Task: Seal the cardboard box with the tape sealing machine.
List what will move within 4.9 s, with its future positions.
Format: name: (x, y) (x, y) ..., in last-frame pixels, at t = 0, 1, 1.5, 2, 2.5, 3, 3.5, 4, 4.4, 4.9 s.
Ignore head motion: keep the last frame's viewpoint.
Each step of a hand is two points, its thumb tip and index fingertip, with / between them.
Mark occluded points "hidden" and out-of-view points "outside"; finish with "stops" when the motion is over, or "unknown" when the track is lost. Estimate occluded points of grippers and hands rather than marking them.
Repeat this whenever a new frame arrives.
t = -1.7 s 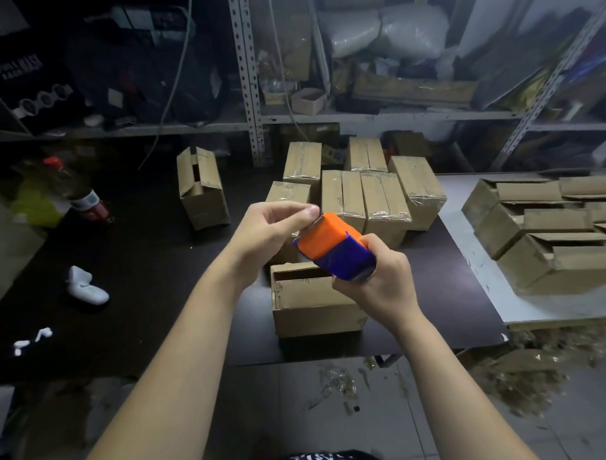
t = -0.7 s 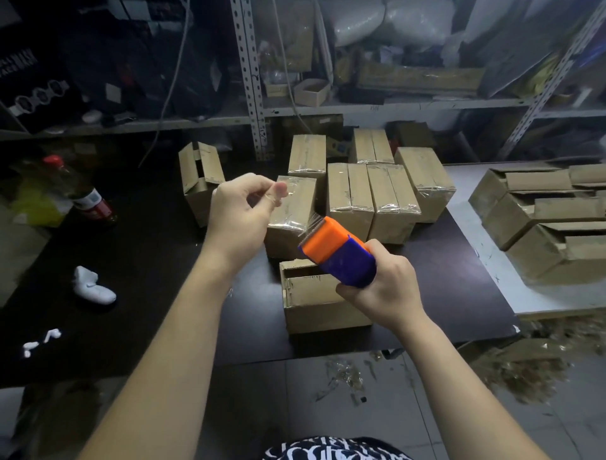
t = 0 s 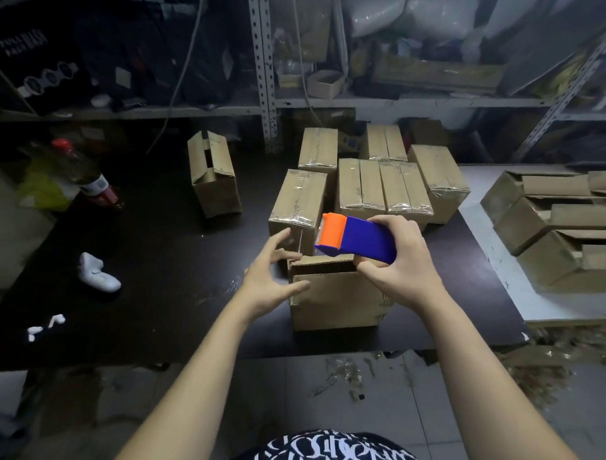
orange and blue tape dispenser: (355, 239) (341, 263) (342, 262) (353, 259) (400, 275) (413, 282) (445, 316) (443, 332) (426, 331) (418, 342)
small cardboard box: (336, 294) (336, 294) (336, 294) (351, 287) (354, 283) (359, 282) stops
left hand: (311, 283)/(291, 231) (275, 272)/(283, 282) (282, 274)/(272, 276) (308, 251)/(305, 252) (315, 247)/(302, 240) (337, 249)/(309, 237) (346, 246)/(316, 234) stops
right hand: (356, 263)/(367, 221) (332, 270)/(347, 248) (351, 256)/(348, 243) (351, 260)/(352, 242) (405, 275)/(405, 264) (415, 286)/(420, 275) (442, 323)/(467, 321) (441, 343)/(467, 357) (422, 341)/(436, 345) (418, 323)/(417, 349)

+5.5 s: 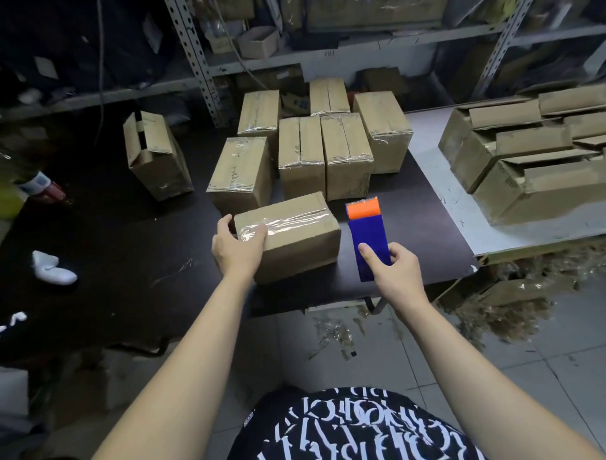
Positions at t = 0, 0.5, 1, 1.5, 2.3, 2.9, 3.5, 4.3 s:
orange and blue tape dispenser: (368, 237) (328, 223) (293, 219) (278, 227) (283, 222) (304, 242) (358, 237) (324, 241)
small cardboard box: (288, 236) (277, 236) stops
left hand: (261, 223)/(229, 213) (267, 237)/(244, 246) (242, 175)/(246, 164) (255, 186)/(262, 197) (263, 183)/(265, 184) (217, 152)/(218, 154) (251, 169)/(250, 169) (247, 210)/(246, 204)
right hand: (362, 245)/(370, 253) (327, 229)/(340, 241) (290, 251)/(305, 235) (271, 251)/(298, 241) (275, 241)/(304, 237) (296, 258)/(315, 255) (355, 225)/(357, 257) (284, 232)/(257, 211)

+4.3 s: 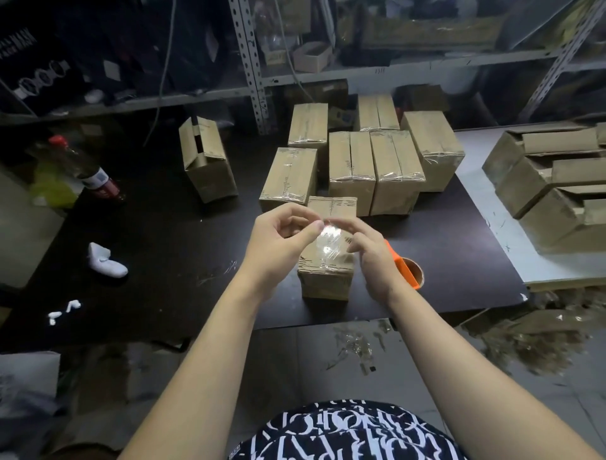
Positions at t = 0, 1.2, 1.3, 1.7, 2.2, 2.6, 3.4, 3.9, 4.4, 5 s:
left hand: (320, 225)/(320, 219) (292, 255)/(294, 257) (292, 257)/(293, 259) (296, 261)/(299, 265) (294, 263)/(296, 262) (296, 275)/(303, 263) (302, 274)/(305, 274) (314, 274)/(305, 276) (305, 285)/(324, 261) (292, 216)/(292, 210)
right hand: (348, 248)/(323, 225) (354, 253)/(355, 261) (355, 254)/(355, 262) (352, 262)/(356, 268) (353, 271)/(348, 271) (355, 285)/(347, 268) (351, 280)/(349, 274) (342, 276)/(349, 274) (350, 283)/(348, 267) (363, 269)/(361, 273)

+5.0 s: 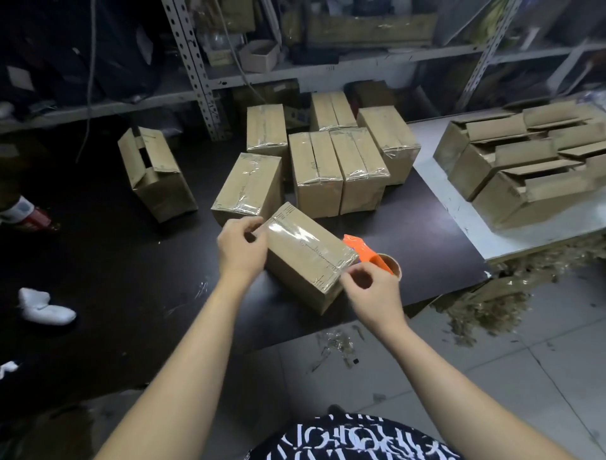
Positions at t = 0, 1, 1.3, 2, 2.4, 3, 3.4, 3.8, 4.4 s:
orange and blue tape dispenser: (372, 260) (370, 260) (369, 262) (353, 250) (346, 254) (350, 259) (343, 269) (335, 258) (342, 257)
small cardboard box: (306, 256) (303, 253) (288, 243) (295, 248) stops
left hand: (265, 228)/(264, 221) (280, 256)/(257, 249) (289, 251)/(260, 267) (322, 225)/(325, 210) (333, 234)/(334, 241) (325, 249)/(327, 246) (285, 212)/(285, 215) (276, 198)/(275, 203) (269, 194)/(269, 197)
right hand: (345, 273)/(344, 278) (361, 277)/(374, 273) (359, 273)/(376, 279) (347, 276)/(361, 262) (340, 277)/(356, 263) (332, 280)/(355, 259) (337, 288)/(353, 274) (327, 274)/(340, 257) (334, 273)/(347, 267)

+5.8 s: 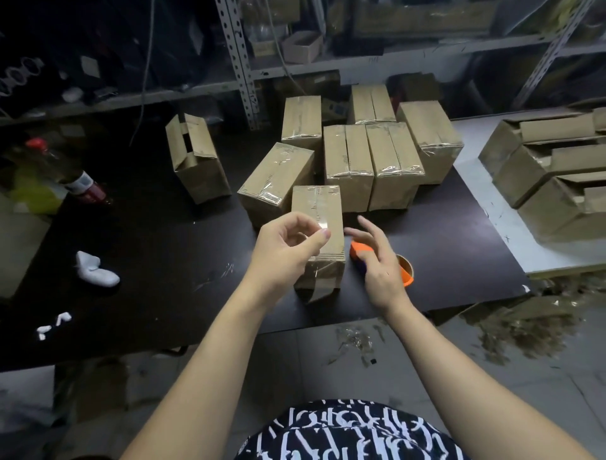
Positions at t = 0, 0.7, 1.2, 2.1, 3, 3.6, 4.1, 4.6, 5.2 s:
left hand: (328, 232)/(322, 237) (285, 236)/(282, 241) (284, 253)/(282, 259) (280, 255)/(278, 258) (290, 262)/(289, 268) (294, 267)/(299, 257) (296, 260)/(295, 261) (299, 261)/(302, 258) (305, 263)/(302, 264)
right hand: (360, 248)/(357, 223) (327, 284)/(321, 291) (354, 266)/(351, 270) (351, 250)/(353, 254) (345, 253)/(355, 257) (351, 273)/(351, 260) (348, 263)/(348, 258) (352, 262)/(348, 260) (340, 262)/(344, 261)

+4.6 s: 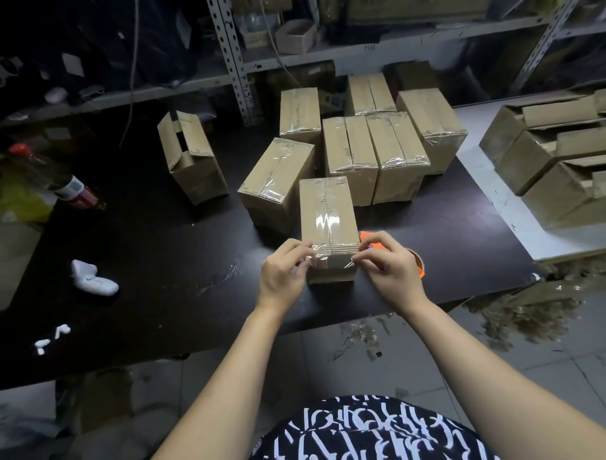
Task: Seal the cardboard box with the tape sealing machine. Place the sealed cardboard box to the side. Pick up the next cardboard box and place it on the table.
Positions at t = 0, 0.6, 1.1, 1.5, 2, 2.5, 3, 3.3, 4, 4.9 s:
small cardboard box: (329, 228) (327, 227) (321, 226) (302, 209) (295, 184) stops
cardboard box with open flaps: (192, 156) (192, 156) (192, 156) (192, 156) (192, 156) (192, 156) (189, 154) (196, 157) (151, 147) (236, 239)
left hand: (306, 260)/(310, 257) (313, 262)/(310, 263) (313, 258)/(302, 256) (296, 240)/(278, 221) (293, 208)/(276, 195) (172, 165)/(166, 151) (148, 133)/(143, 128) (165, 131)/(167, 129) (91, 108)/(93, 113) (192, 248)/(163, 216)
right hand: (362, 258)/(357, 257) (350, 259)/(354, 258) (350, 259)/(349, 235) (330, 234)/(326, 217) (328, 201)/(320, 189) (255, 152)/(256, 142) (186, 157)/(202, 140) (185, 159)/(204, 151) (176, 160)/(186, 129) (252, 229)/(271, 203)

